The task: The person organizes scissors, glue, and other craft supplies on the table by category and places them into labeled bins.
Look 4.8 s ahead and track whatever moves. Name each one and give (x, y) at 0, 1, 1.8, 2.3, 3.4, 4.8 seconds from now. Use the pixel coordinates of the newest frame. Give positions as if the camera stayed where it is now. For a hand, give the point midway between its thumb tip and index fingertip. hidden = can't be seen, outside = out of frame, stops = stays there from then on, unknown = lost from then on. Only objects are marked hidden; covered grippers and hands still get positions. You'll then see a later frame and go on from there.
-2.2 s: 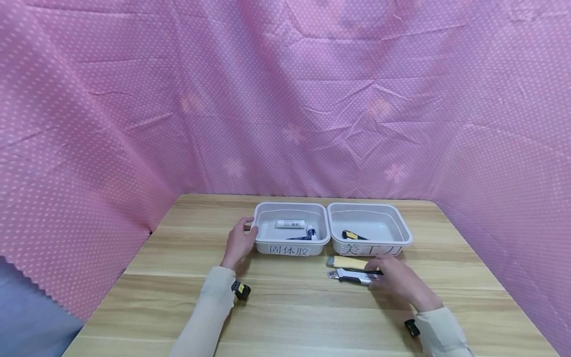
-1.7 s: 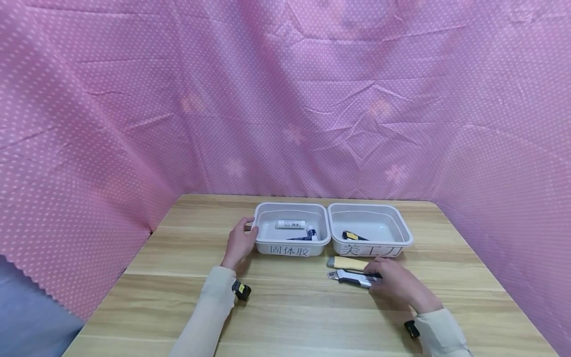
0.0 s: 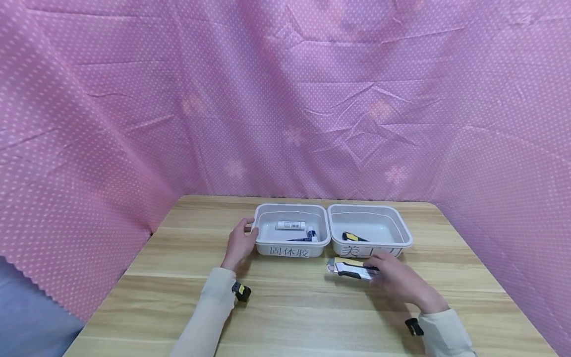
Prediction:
black and silver utility knife: (355, 272) (356, 245) (359, 228) (359, 225) (360, 224) (356, 234)
right hand: (363, 275) (363, 250) (366, 236) (366, 231) stops

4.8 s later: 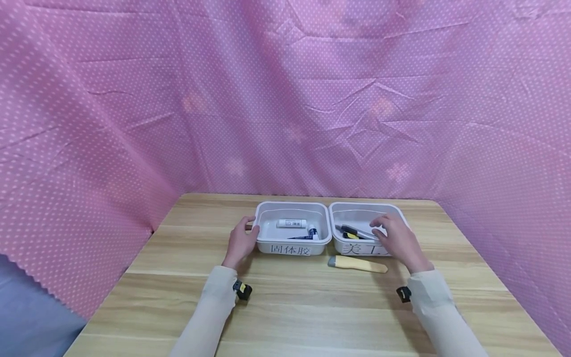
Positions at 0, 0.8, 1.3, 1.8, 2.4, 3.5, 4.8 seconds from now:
right hand: (368, 229) (364, 236) (361, 247) (361, 256) (360, 263) (362, 274) (360, 274)

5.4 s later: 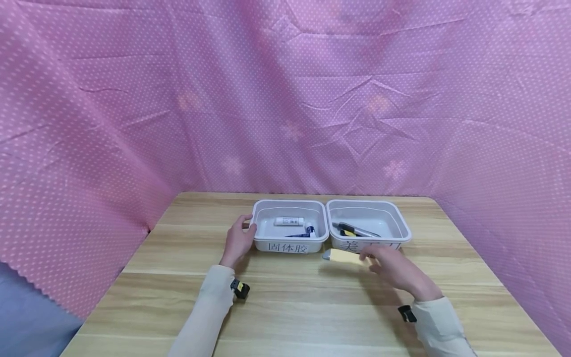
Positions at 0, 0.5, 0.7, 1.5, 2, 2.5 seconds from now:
pale yellow utility knife: (352, 258) (354, 247) (356, 242) (359, 230) stops
right hand: (361, 265) (365, 253) (367, 248) (370, 236) (373, 232) (374, 232)

